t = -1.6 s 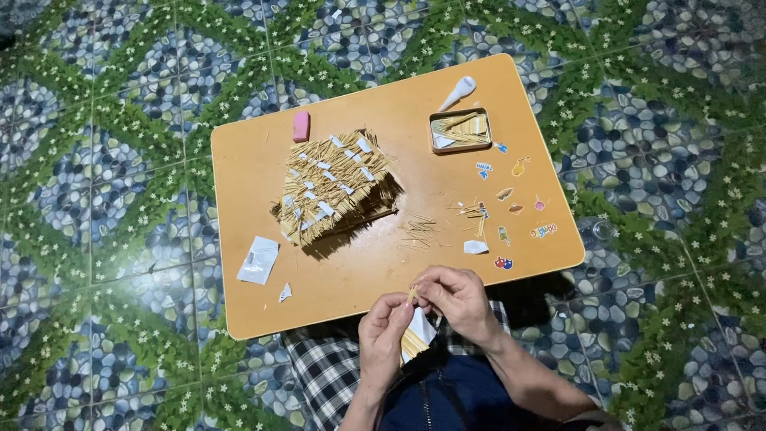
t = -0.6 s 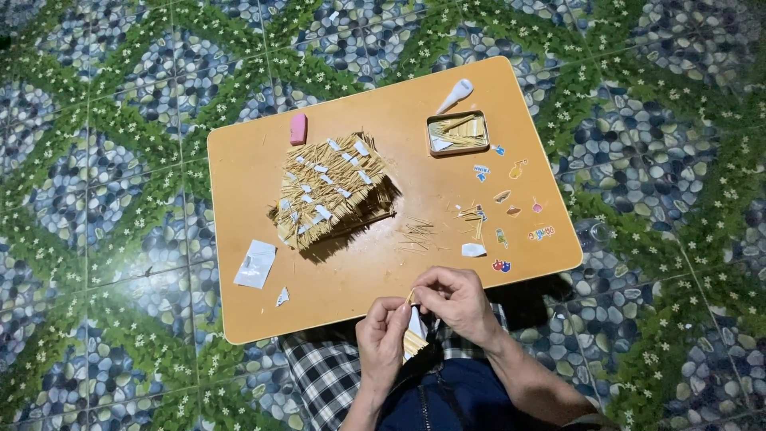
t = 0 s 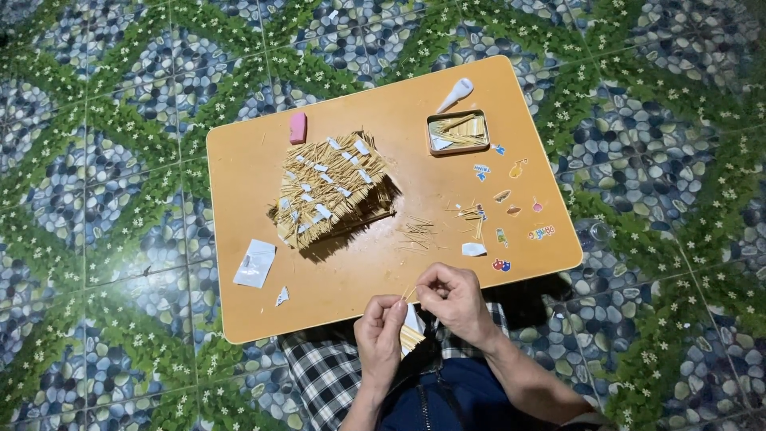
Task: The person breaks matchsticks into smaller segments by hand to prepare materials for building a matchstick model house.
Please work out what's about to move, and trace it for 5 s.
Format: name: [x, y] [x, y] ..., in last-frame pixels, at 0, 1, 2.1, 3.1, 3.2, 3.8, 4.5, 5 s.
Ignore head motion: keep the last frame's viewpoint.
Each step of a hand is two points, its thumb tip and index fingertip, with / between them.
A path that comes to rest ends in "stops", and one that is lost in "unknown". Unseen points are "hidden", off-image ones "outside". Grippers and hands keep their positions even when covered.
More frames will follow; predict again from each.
clear plastic packet of sticks with white end: [412, 330] [416, 333] [416, 330] [401, 320] [386, 314] [399, 316] [397, 317] [403, 321]
small bunch of thin wooden sticks: [408, 293] [408, 296] [407, 294] [397, 297] [396, 296] [394, 291] [389, 286] [397, 288]
left hand: [402, 306]/[408, 304] [403, 307]/[406, 303] [405, 303]/[405, 299] [387, 300]/[392, 299] [372, 294]/[377, 292] [387, 293]/[392, 293] [388, 294]/[389, 289] [395, 298]/[398, 298]
right hand: [420, 294]/[421, 296] [420, 291]/[412, 287] [414, 295]/[410, 294] [409, 302]/[408, 304] [415, 287]/[413, 289] [407, 282]/[396, 264] [408, 266]/[407, 266] [400, 286]/[397, 286]

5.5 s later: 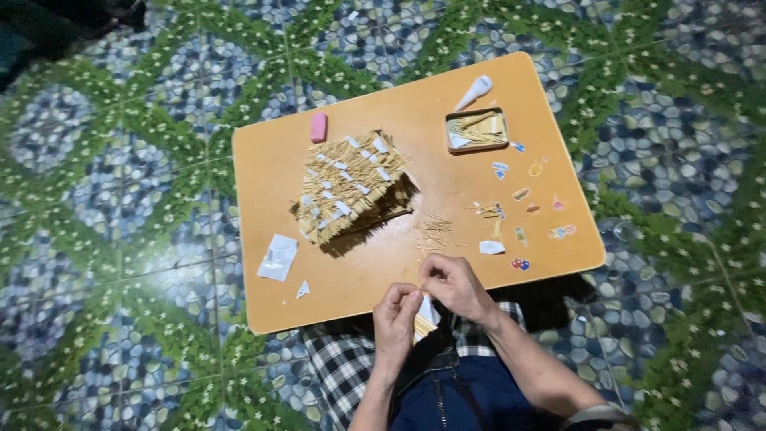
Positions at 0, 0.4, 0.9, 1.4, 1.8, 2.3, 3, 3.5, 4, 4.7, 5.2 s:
clear plastic packet of sticks with white end: [425, 318] [423, 317] [410, 304] [422, 312] [412, 307] [405, 312] [393, 319] [397, 309] [412, 307] [413, 326] [402, 320]
left hand: [419, 296]/[422, 296] [414, 293]/[419, 296] [394, 285]/[399, 284] [412, 289]/[417, 293] [402, 286]/[409, 287] [400, 305]/[397, 294] [389, 291]/[390, 282] [381, 288]/[384, 279] [400, 298]/[407, 303] [404, 310]/[404, 308] [391, 301]/[392, 304]
right hand: [427, 285]/[426, 286] [423, 284]/[416, 285] [434, 275]/[436, 279] [429, 281]/[415, 269] [438, 246]/[439, 248] [381, 327]/[375, 314] [404, 320]/[395, 299] [410, 305]/[398, 288] [418, 290]/[413, 284] [423, 306]/[419, 297] [421, 318]/[412, 306]

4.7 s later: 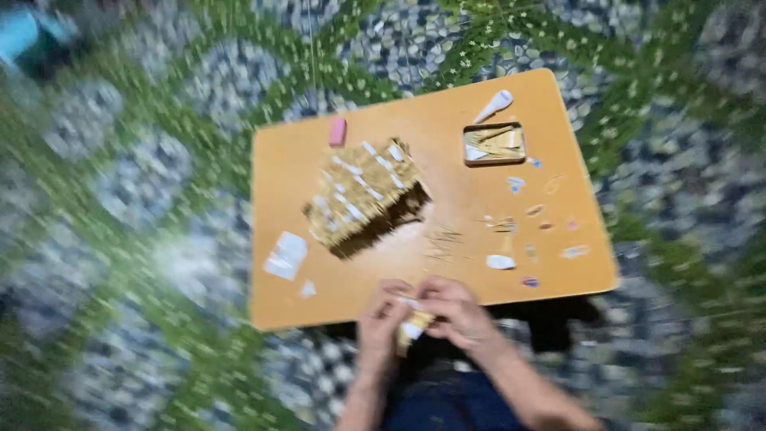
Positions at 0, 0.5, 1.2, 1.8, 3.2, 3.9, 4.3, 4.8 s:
clear plastic packet of sticks with white end: [413, 327] [403, 319] [405, 323] [405, 318] [388, 313] [372, 268] [355, 273] [355, 273]
small bunch of thin wooden sticks: hidden hidden hidden [415, 297] [419, 275] [416, 268] [402, 278] [405, 287]
left hand: [405, 310]/[405, 308] [392, 300]/[394, 303] [404, 305]/[405, 301] [406, 303]/[402, 293] [406, 311]/[398, 301] [375, 265]/[368, 254] [401, 290]/[410, 285] [401, 292]/[408, 290]
right hand: [424, 308]/[420, 298] [421, 319]/[413, 306] [417, 309]/[418, 312] [423, 290]/[419, 295] [428, 270]/[438, 277] [424, 266]/[427, 279] [409, 290]/[400, 291] [406, 294]/[410, 291]

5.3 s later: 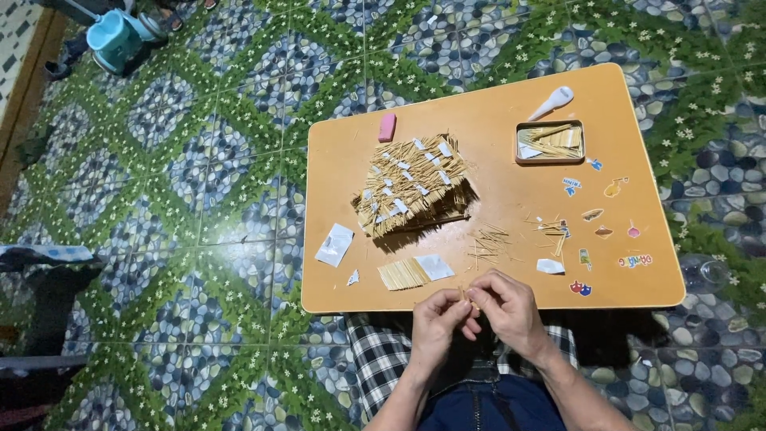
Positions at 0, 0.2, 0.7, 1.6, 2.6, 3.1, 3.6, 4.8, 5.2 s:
small bunch of thin wooden sticks: [464, 296] [464, 296] [461, 299] [458, 302] [451, 288] [452, 288] [448, 282] [456, 290] [454, 291]
left hand: [466, 305]/[471, 299] [467, 305]/[469, 299] [460, 306]/[462, 302] [455, 309]/[457, 305] [457, 296]/[458, 290] [460, 295]/[460, 291] [449, 287]/[457, 280] [452, 296]/[459, 297] [450, 296]/[454, 291]
right hand: [473, 295]/[471, 298] [471, 298]/[474, 300] [470, 302]/[470, 302] [471, 302]/[469, 308] [495, 258]/[496, 262] [476, 280]/[466, 265] [489, 253]/[487, 244] [462, 291]/[463, 296] [457, 296]/[460, 298]

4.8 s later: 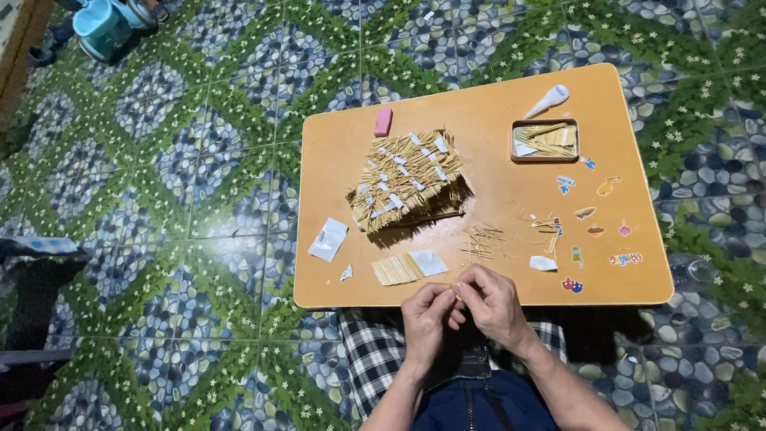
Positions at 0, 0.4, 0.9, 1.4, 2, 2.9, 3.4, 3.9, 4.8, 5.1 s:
left hand: [450, 293]/[458, 294] [449, 293]/[452, 288] [454, 292]/[458, 288] [444, 291]/[447, 286] [450, 284]/[450, 284] [442, 282]/[442, 283] [456, 290]/[458, 290] [454, 291]/[458, 291] [456, 298]/[458, 301] [448, 295]/[452, 297]
right hand: [461, 288]/[461, 293] [456, 293]/[459, 295] [463, 287]/[456, 282] [473, 260]/[475, 259] [456, 277]/[453, 277] [484, 241]/[484, 243] [461, 285]/[460, 288] [464, 288]/[466, 291] [464, 295]/[467, 299] [460, 296]/[463, 300]

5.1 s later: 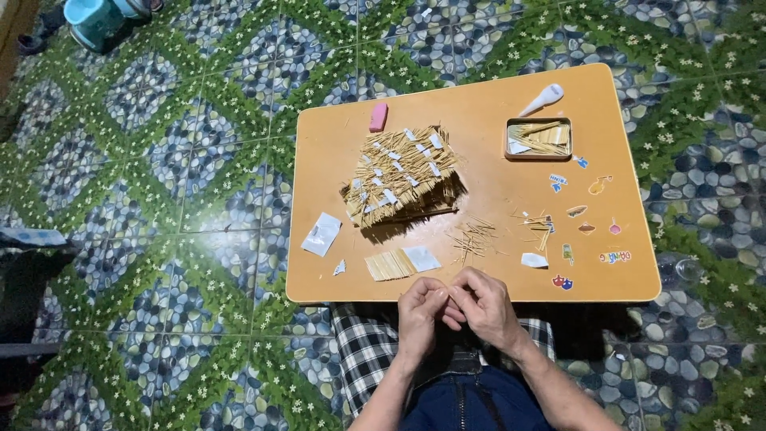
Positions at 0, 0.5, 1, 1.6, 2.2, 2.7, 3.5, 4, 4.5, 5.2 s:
clear plastic packet of sticks with white end: [402, 262] [402, 262] [402, 262] [406, 262] [412, 267] [419, 271] [409, 268] [410, 258] [405, 254] [405, 254]
small bunch of thin wooden sticks: hidden hidden hidden hidden hidden hidden hidden [451, 250] [446, 258] [440, 271]
left hand: [443, 291]/[446, 293] [429, 277]/[427, 269] [456, 291]/[449, 274] [409, 276]/[392, 258] [431, 293]/[401, 244] [430, 295]/[412, 261] [433, 284]/[418, 268] [420, 279]/[402, 253] [448, 281]/[449, 286] [444, 286]/[447, 279]
right hand: [455, 292]/[458, 296] [485, 236]/[480, 241] [463, 280]/[461, 283] [423, 255]/[432, 250] [426, 251]/[427, 257] [430, 249]/[428, 250] [412, 269]/[412, 263] [453, 237]/[450, 241] [442, 265]/[436, 268] [454, 281]/[453, 282]

